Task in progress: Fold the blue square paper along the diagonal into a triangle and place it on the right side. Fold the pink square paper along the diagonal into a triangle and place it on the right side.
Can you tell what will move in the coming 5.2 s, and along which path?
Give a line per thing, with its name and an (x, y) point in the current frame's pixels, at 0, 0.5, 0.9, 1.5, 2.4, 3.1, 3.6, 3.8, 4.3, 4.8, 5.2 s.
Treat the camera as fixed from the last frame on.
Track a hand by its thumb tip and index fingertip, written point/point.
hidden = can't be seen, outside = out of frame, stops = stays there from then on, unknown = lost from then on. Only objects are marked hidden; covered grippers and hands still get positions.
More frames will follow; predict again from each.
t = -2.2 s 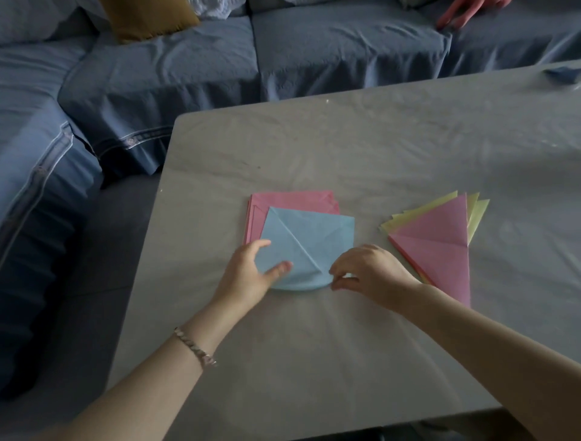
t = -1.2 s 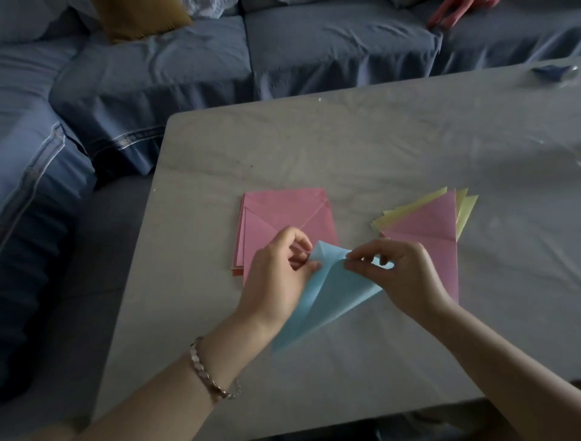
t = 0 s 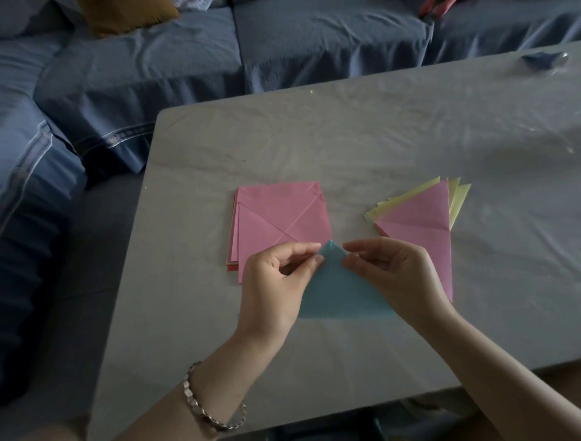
blue square paper: (336, 291) (338, 294) (339, 294) (346, 309) (330, 276) (327, 280) (320, 273) (333, 245) (421, 230) (414, 226) (414, 226)
left hand: (325, 255)/(331, 246) (325, 254)/(334, 245) (327, 254)/(337, 243) (340, 261)/(348, 260) (293, 252)/(288, 256) (291, 253)/(286, 256) (287, 244)/(281, 249) (290, 224)/(283, 229) (298, 279)/(291, 233) (288, 272)/(286, 241) (282, 261)/(283, 248)
right hand: (337, 258)/(342, 250) (338, 257)/(344, 256) (342, 256)/(345, 249) (342, 266)/(335, 258) (346, 252)/(349, 236) (328, 325)/(348, 251) (322, 319)/(327, 265) (346, 273)/(350, 233) (425, 237)/(427, 221) (346, 271)/(336, 265) (353, 279)/(341, 272)

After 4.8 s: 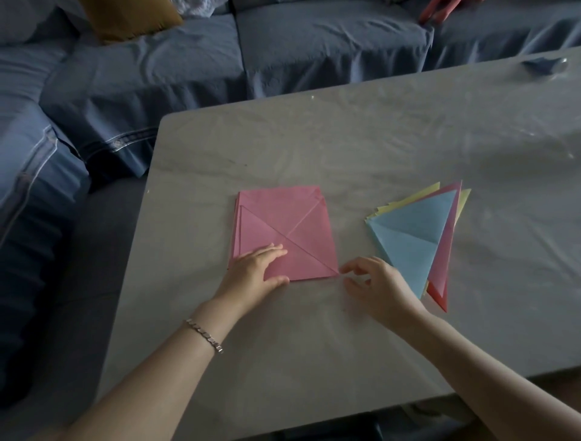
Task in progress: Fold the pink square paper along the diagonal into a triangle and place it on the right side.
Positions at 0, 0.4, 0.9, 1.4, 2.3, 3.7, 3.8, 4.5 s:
pink square paper: (287, 235) (287, 235) (311, 263) (305, 301) (334, 288) (340, 289) (340, 289) (350, 316)
left hand: (289, 276)/(287, 245) (283, 265)/(284, 252) (295, 284)/(282, 290) (281, 270)/(278, 266) (321, 261)/(320, 243) (327, 259)/(325, 233) (326, 258)/(323, 234) (333, 271)/(341, 257)
right hand: (346, 276)/(337, 269) (353, 283)/(341, 276) (343, 290)/(337, 288) (339, 332)/(331, 323) (342, 261)/(348, 262) (350, 253)/(351, 243) (351, 252)/(350, 244) (342, 267)/(330, 263)

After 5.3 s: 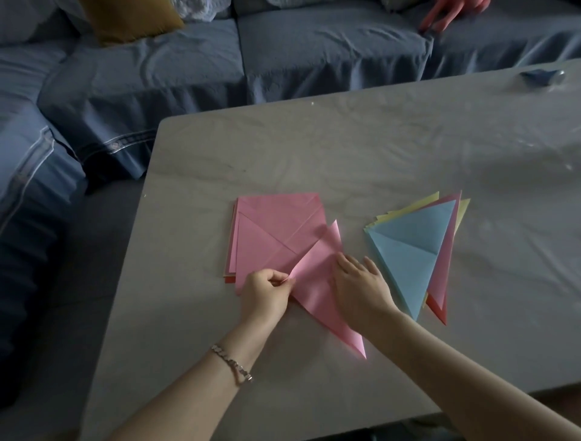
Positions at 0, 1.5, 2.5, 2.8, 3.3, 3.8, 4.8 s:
pink square paper: (322, 285) (329, 288) (412, 241) stops
pink square paper: (280, 240) (280, 240) (280, 240) (295, 252) (307, 295) (308, 295) (340, 308)
left hand: (294, 280)/(294, 280) (290, 279)/(290, 280) (283, 283)/(275, 243) (271, 279)/(281, 275) (278, 246)/(264, 248) (286, 240)/(273, 261) (335, 271)/(333, 264)
right hand: (333, 273)/(326, 258) (355, 366)/(345, 283) (365, 290)/(359, 275) (341, 290)/(346, 237) (344, 322)/(336, 313) (340, 315)/(330, 306) (340, 268)/(344, 272)

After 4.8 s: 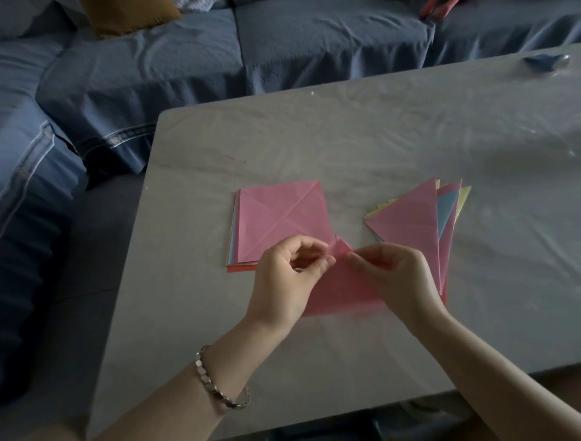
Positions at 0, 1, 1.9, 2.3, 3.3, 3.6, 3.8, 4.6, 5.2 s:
pink square paper: (340, 287) (342, 291) (321, 278) (323, 278) (336, 266) (421, 220) (424, 226) (419, 222) (419, 222)
pink square paper: (282, 220) (282, 220) (282, 220) (282, 220) (282, 220) (282, 220) (282, 220) (291, 213) (318, 280)
left hand: (336, 257)/(333, 248) (332, 255)/(335, 242) (290, 269)/(293, 271) (291, 267)/(290, 271) (296, 258)/(295, 261) (305, 267)/(296, 234) (295, 269)/(283, 226) (281, 240)/(274, 248) (289, 256)/(281, 248)
right hand: (340, 253)/(345, 257) (348, 258)/(350, 251) (332, 299)/(331, 298) (335, 236)/(335, 220) (346, 291)/(339, 262) (434, 234)/(423, 213) (423, 257)/(418, 243) (356, 276)/(350, 252) (345, 309)/(337, 297)

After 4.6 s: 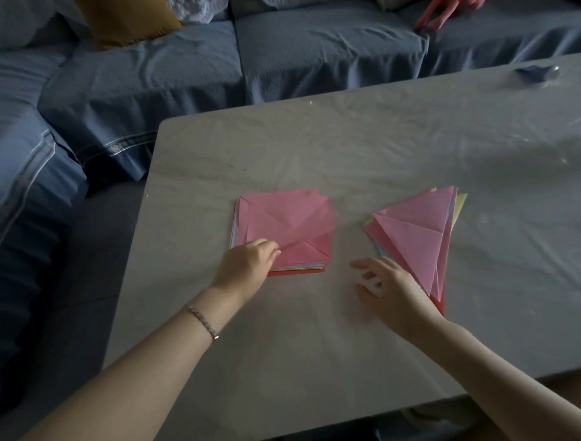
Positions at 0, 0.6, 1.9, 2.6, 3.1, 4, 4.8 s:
pink square paper: (290, 221) (318, 287) (332, 296) (338, 294) (340, 295) (339, 288) (323, 279)
left hand: (281, 248)/(274, 255) (289, 263)/(281, 256) (324, 257)/(329, 248) (325, 259)/(325, 239) (326, 259)/(329, 241) (313, 273)/(313, 274) (295, 275)/(293, 277)
right hand: (356, 282)/(349, 259) (345, 316)/(337, 304) (338, 258)/(340, 256) (338, 257)/(342, 247) (340, 258)/(343, 251) (331, 286)/(317, 271) (334, 243)/(330, 220)

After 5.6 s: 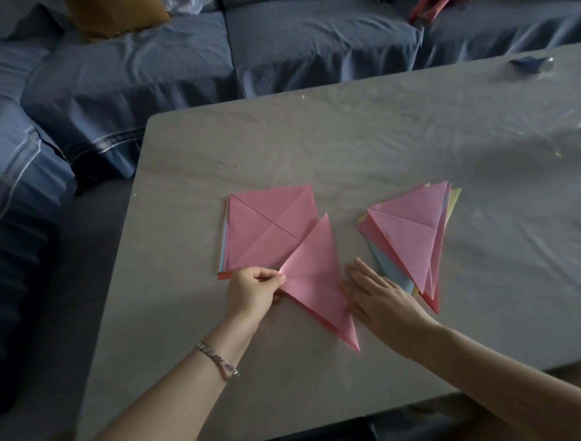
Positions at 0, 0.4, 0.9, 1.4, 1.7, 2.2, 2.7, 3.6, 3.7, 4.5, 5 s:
pink square paper: (316, 275) (317, 279) (359, 250) (410, 234) stops
pink square paper: (271, 224) (271, 224) (271, 224) (274, 226) (271, 225) (271, 224) (297, 273) (297, 283) (296, 283) (307, 283) (316, 286)
left hand: (283, 276)/(283, 276) (281, 274)/(282, 275) (299, 252)/(295, 246) (259, 250)/(229, 229) (260, 251)/(231, 232) (259, 251)/(234, 234) (267, 257)/(246, 264) (256, 240)/(255, 249) (253, 236)/(248, 249) (296, 243)/(303, 249) (300, 252)/(301, 233)
right hand: (346, 287)/(347, 291) (364, 357)/(354, 357) (376, 264)/(370, 247) (375, 267)/(368, 256) (315, 250)/(315, 235) (307, 236)/(303, 228) (348, 297)/(339, 277) (340, 301)/(321, 287) (337, 309)/(322, 296) (325, 254)/(329, 256) (320, 248)/(325, 241)

